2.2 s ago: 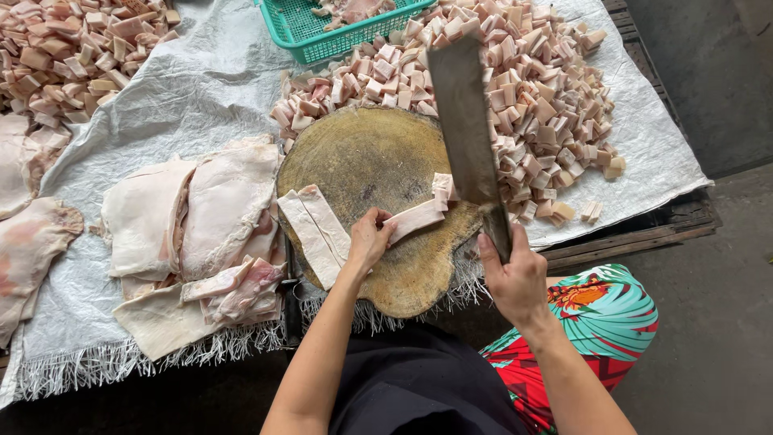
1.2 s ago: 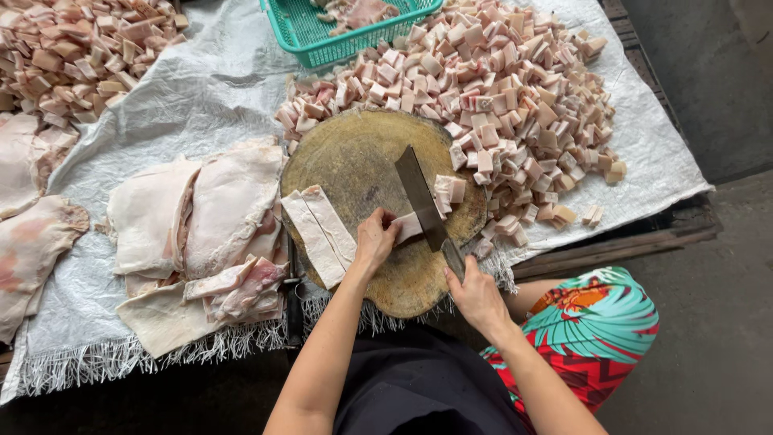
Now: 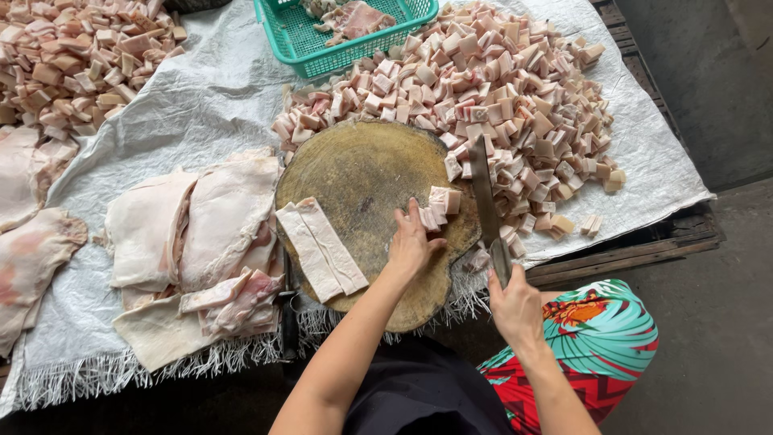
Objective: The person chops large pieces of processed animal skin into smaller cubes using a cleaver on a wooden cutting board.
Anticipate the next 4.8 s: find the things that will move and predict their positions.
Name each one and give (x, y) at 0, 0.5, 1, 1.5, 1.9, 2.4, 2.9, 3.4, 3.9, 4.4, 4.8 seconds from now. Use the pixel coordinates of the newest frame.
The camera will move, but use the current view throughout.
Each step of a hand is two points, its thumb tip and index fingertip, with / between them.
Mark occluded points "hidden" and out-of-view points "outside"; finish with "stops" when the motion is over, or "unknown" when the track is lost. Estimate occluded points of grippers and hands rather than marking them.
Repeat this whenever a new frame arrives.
steel cleaver: (487, 208) (507, 166) (509, 155) (468, 214) (479, 210) (474, 211) (460, 161) (451, 191) (437, 203) (426, 210) (444, 160)
pale skin strip: (332, 245) (332, 245) (332, 245) (338, 242) (379, 237) (418, 228) (399, 234) stops
handful of skin cubes: (437, 207) (474, 122) hidden hidden hidden hidden hidden hidden hidden hidden hidden
left hand: (444, 243)/(409, 200) (465, 159)/(461, 109) (437, 108)/(447, 84) (318, 218)/(307, 205) (388, 213)/(394, 198) (387, 246)/(373, 242) (359, 243)/(354, 239) (367, 244)/(362, 240) (370, 242)/(366, 238) (377, 240)/(371, 234) (384, 238)/(379, 234)
right hand: (490, 271)/(503, 267) (510, 224)/(521, 230) (513, 221)/(521, 226) (479, 275)/(491, 265) (480, 274)/(492, 274) (476, 274)/(488, 267) (474, 262)/(490, 247) (470, 256)/(481, 252) (458, 259)/(470, 255) (444, 264)/(461, 259) (463, 252)/(476, 244)

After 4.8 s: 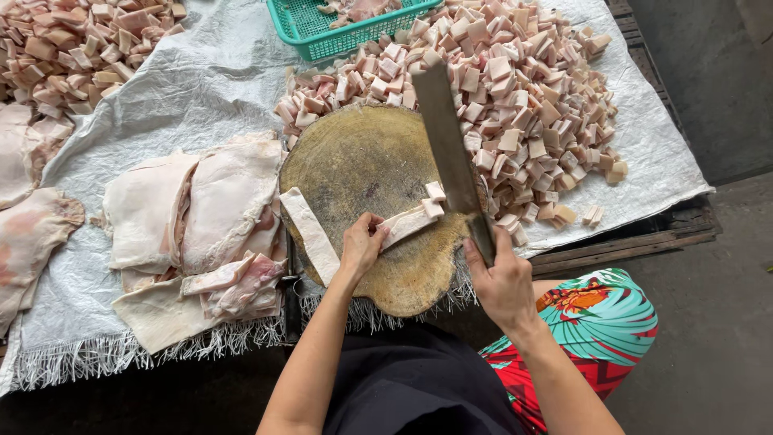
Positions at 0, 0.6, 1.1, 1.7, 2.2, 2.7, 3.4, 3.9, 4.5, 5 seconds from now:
steel cleaver: (451, 151) (437, 170) (415, 208) (400, 207) (413, 259) (459, 189) (455, 177) (431, 188) (422, 196) (415, 204)
pale skin strip: (312, 236) (312, 236) (312, 236) (312, 236) (312, 236) (361, 210) (397, 229) (390, 228) (387, 226) (393, 225)
left hand: (385, 228)/(380, 225) (388, 228)/(384, 223) (388, 227)/(385, 222) (384, 225)/(381, 220) (314, 240)/(300, 245) (363, 205)/(360, 199) (358, 243)/(352, 235) (358, 237)/(352, 232) (358, 234)/(355, 231) (368, 232)/(364, 229)
right hand: (468, 245)/(480, 236) (456, 250)/(469, 242) (438, 267)/(452, 262) (427, 265)/(440, 257) (454, 312)/(463, 302) (472, 244)/(489, 241) (476, 245)/(488, 235) (457, 245)/(469, 242) (448, 255)/(462, 249) (440, 260)/(454, 252)

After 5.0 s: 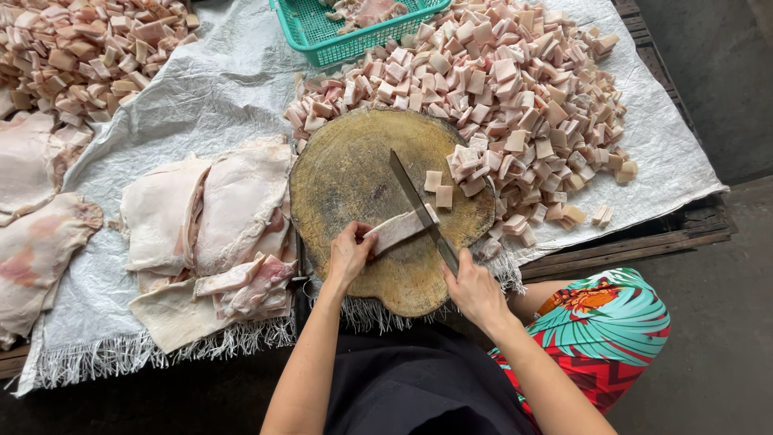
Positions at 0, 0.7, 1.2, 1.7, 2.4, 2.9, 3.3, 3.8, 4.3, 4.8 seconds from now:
steel cleaver: (420, 208) (418, 216) (413, 178) (431, 196) (432, 201) (407, 233) (466, 179) (500, 178) (516, 136) (426, 200)
handful of skin cubes: hidden hidden hidden hidden hidden (427, 208) (425, 212) (469, 157) hidden hidden
left hand: (374, 236)/(370, 233) (379, 232)/(376, 229) (385, 231)/(385, 230) (385, 235)/(387, 234) (400, 237)/(395, 232) (391, 234)/(384, 225) (415, 242)/(390, 212) (467, 188)/(439, 143) (447, 111)/(452, 87) (224, 239)/(200, 235)
right hand: (445, 263)/(459, 255) (441, 274)/(457, 266) (438, 265)/(451, 255) (455, 263)/(461, 261) (458, 264)/(467, 261) (433, 285)/(451, 275) (479, 255)/(487, 256) (495, 239)/(502, 244) (509, 207)/(514, 211) (449, 259)/(460, 250)

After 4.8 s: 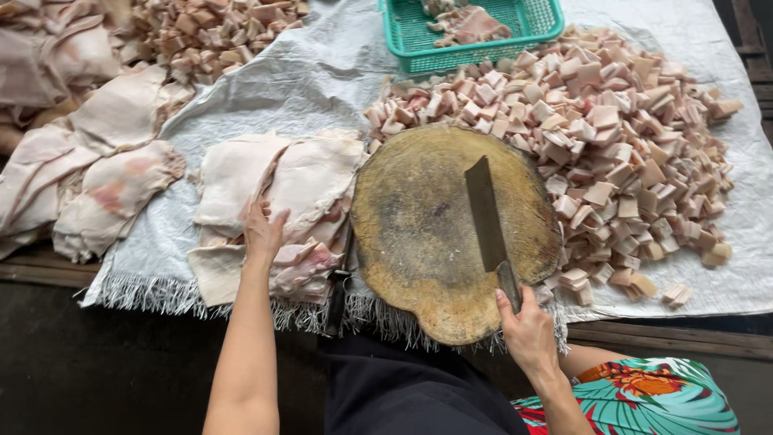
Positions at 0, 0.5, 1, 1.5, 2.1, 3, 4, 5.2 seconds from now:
steel cleaver: (489, 226) (493, 224) (494, 224) (506, 220) (561, 235) (558, 239) (559, 232) (562, 233)
large pale skin sheet: (310, 184) (310, 184) (310, 179) (335, 151) (466, 235) (437, 222) (456, 220) (439, 222)
left hand: (286, 214)/(266, 206) (303, 222)/(271, 194) (295, 202)/(278, 199) (320, 101)/(324, 112) (378, 209)/(386, 210) (363, 207)/(357, 194) (433, 250)/(426, 226) (497, 255)/(514, 223)
right hand: (499, 293)/(513, 287) (498, 287)/(519, 281) (498, 288)/(517, 282) (504, 287)/(518, 284) (549, 300)/(558, 299) (553, 305)/(569, 298) stops

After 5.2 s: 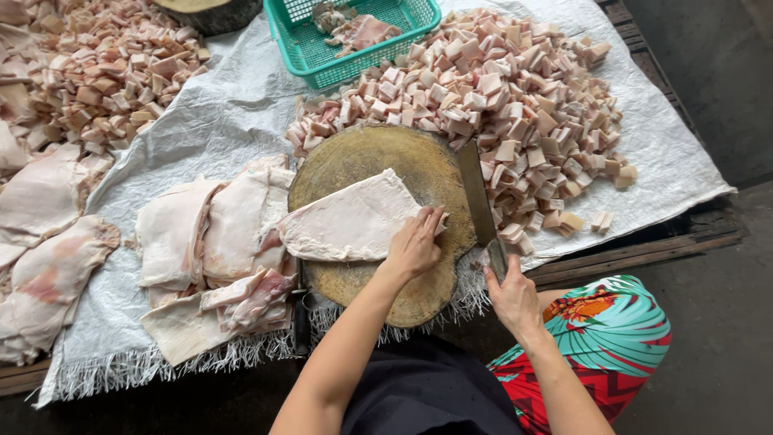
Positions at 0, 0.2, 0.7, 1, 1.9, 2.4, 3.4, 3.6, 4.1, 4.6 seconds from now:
steel cleaver: (479, 203) (478, 201) (481, 200) (421, 236) (410, 171) (400, 140) (438, 204) (438, 204) (401, 211) (357, 224)
large pale skin sheet: (354, 221) (350, 218) (351, 214) (340, 223) (351, 204) (351, 204) (384, 220) (386, 217) (388, 217) (405, 213)
left hand: (430, 239)/(437, 206) (425, 219)/(421, 212) (378, 221)/(382, 214) (376, 245)/(374, 246) (363, 165)/(358, 167) (301, 130)/(305, 117) (343, 248)/(345, 250) (354, 240)/(341, 235) (345, 247)/(337, 234) (341, 222)/(327, 211)
right hand: (486, 268)/(501, 260) (487, 266)/(503, 258) (486, 265)/(499, 259) (449, 304)/(456, 291) (428, 223)/(444, 214) (420, 195)/(428, 196) (459, 264)/(477, 249) (459, 262)/(477, 249) (429, 277)/(436, 270) (392, 280)/(400, 271)

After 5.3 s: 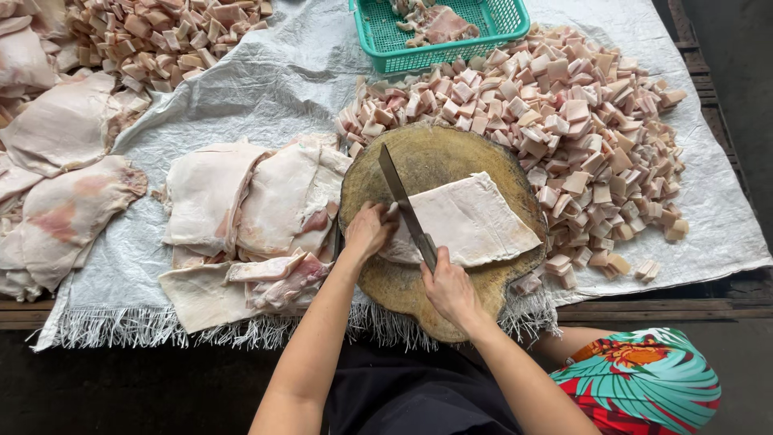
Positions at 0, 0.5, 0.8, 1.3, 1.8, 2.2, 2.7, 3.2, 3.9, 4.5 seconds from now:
steel cleaver: (405, 203) (418, 174) (419, 240) (422, 236) (421, 235) (423, 236) (420, 239) (511, 210) (495, 224) (488, 184)
large pale skin sheet: (463, 222) (474, 222) (474, 222) (474, 222) (474, 222) (474, 222) (474, 222) (474, 222) (447, 231) (446, 234)
small skin offcut: hidden (400, 254) (402, 265) (267, 287) (262, 277) (264, 280) (259, 290) stops
left hand: (394, 223)/(387, 209) (375, 262)/(391, 241) (373, 267)/(392, 249) (243, 278)/(246, 261) (281, 256)/(250, 242) (313, 288)/(295, 268) (316, 273)/(294, 254) (389, 228)/(381, 233) (405, 232)/(380, 198) (441, 221)/(430, 188)
right hand: (426, 264)/(439, 260) (452, 264)/(459, 248) (446, 300)/(459, 285) (445, 296)/(459, 284) (445, 295)/(460, 285) (448, 298)/(461, 286) (445, 300)/(456, 289) (528, 276)/(542, 268) (513, 293)/(524, 281) (504, 267)/(515, 252)

